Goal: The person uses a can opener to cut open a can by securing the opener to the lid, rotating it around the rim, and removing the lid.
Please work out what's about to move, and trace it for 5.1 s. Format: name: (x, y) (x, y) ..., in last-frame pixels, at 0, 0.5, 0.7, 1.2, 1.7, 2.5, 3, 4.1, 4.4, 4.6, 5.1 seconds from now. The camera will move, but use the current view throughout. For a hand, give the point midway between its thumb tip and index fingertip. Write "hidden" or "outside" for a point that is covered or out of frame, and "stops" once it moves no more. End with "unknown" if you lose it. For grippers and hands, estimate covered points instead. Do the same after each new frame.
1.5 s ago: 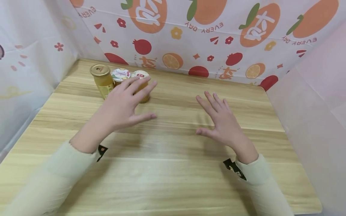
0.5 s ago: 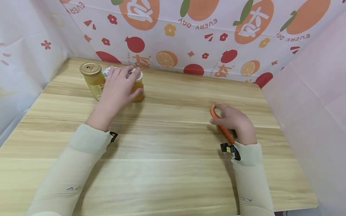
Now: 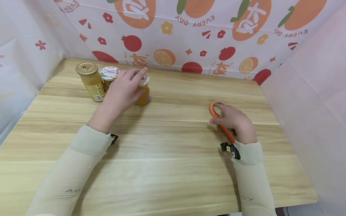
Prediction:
small glass jar of orange fruit: (142, 92) (148, 94) (147, 94) (147, 94) (149, 97) (157, 107) (164, 117) (167, 122) stops
white lid with red logo: (142, 79) (148, 81) (147, 81) (147, 81) (150, 84) (158, 96) (165, 106) (168, 111) stops
orange and gray jar opener: (222, 122) (223, 121) (223, 121) (223, 121) (214, 117) (212, 118) (212, 118) (203, 105) (199, 95) (197, 92) (180, 102)
left hand: (136, 79) (137, 78) (137, 82) (140, 90) (142, 94) (149, 106) (156, 116) (159, 121) stops
right hand: (203, 112) (208, 113) (209, 113) (211, 118) (204, 115) (205, 119) (205, 121) (201, 108) (198, 100) (195, 98) (181, 105)

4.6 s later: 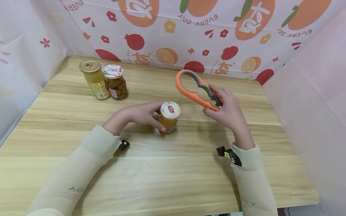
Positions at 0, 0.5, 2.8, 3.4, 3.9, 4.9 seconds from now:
orange and gray jar opener: (200, 92) (183, 101) (170, 110) (170, 111) (172, 112) (171, 114)
left hand: (161, 120) (162, 120) (165, 123) (170, 122) (174, 120) unknown
right hand: (197, 97) (184, 104) (167, 111) (169, 113) (179, 115) (178, 102)

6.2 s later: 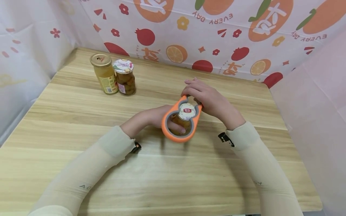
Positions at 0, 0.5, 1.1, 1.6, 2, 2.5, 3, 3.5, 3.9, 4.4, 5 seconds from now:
small glass jar of orange fruit: (181, 122) (181, 121) (182, 118) (189, 119) (200, 116) (210, 111) (217, 107) (221, 103) (223, 102) (225, 98) (225, 98)
white lid with red logo: (187, 111) (189, 109) (210, 124) (218, 135) (222, 138) (223, 140) (224, 142) stops
orange and gray jar opener: (184, 117) (185, 115) (205, 129) (213, 139) (217, 141) (218, 143) (219, 145) stops
left hand: (180, 123) (180, 121) (178, 124) (181, 124) (191, 121) (201, 115) (206, 111) (211, 106) (212, 104) (216, 100) (216, 99)
right hand: (184, 96) (184, 94) (206, 113) (217, 125) (221, 127) (223, 130) (223, 131) (224, 133) stops

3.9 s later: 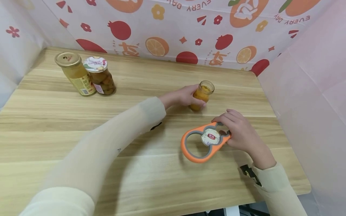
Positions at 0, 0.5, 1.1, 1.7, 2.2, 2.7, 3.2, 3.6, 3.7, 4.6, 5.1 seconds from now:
small glass jar of orange fruit: (201, 96) (204, 92) (205, 91) (206, 88) stops
white lid with red logo: (210, 137) (211, 138) (212, 138) (213, 132) (201, 119) (190, 115) (192, 115) (192, 115) stops
orange and gray jar opener: (205, 140) (206, 141) (207, 141) (207, 137) (196, 123) (184, 119) (185, 119) (185, 118) (185, 119) (187, 116) (196, 111)
left hand: (197, 98) (201, 93) (201, 92) (184, 92) (178, 104) (180, 105) (182, 105) (182, 105) (182, 105) (183, 103) (185, 111)
right hand: (209, 127) (210, 128) (211, 127) (211, 122) (196, 108) (184, 104) (186, 102) (187, 102) (188, 102) (191, 97) (205, 94)

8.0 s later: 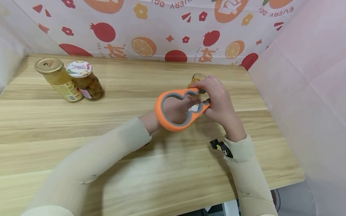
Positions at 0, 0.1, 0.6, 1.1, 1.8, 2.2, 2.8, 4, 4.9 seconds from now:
orange and gray jar opener: (184, 107) (184, 105) (185, 99) (181, 104) (181, 104) (181, 104) (180, 105) (179, 107) (177, 108)
dark fruit jar with floral lid: (87, 81) (87, 81) (87, 81) (79, 82) (92, 87) (101, 85) (108, 83) (119, 91) (139, 106)
right hand: (187, 92) (188, 90) (189, 89) (183, 93) (182, 94) (182, 94) (180, 95) stops

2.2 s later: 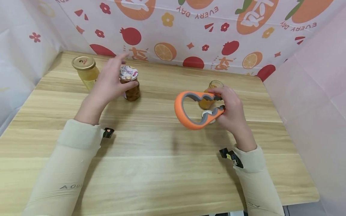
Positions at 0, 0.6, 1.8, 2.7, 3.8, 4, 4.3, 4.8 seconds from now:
orange and gray jar opener: (200, 108) (199, 109) (198, 110) (196, 111) (188, 116) (184, 117) (179, 115) (176, 113)
dark fruit jar with floral lid: (130, 85) (135, 83) (144, 91) (162, 106) (176, 119) stops
left hand: (124, 67) (124, 74) (136, 88) (154, 105) (167, 118) (170, 120) (177, 122) (178, 121)
right hand: (201, 99) (199, 99) (199, 99) (198, 100) (191, 104) (189, 105) stops

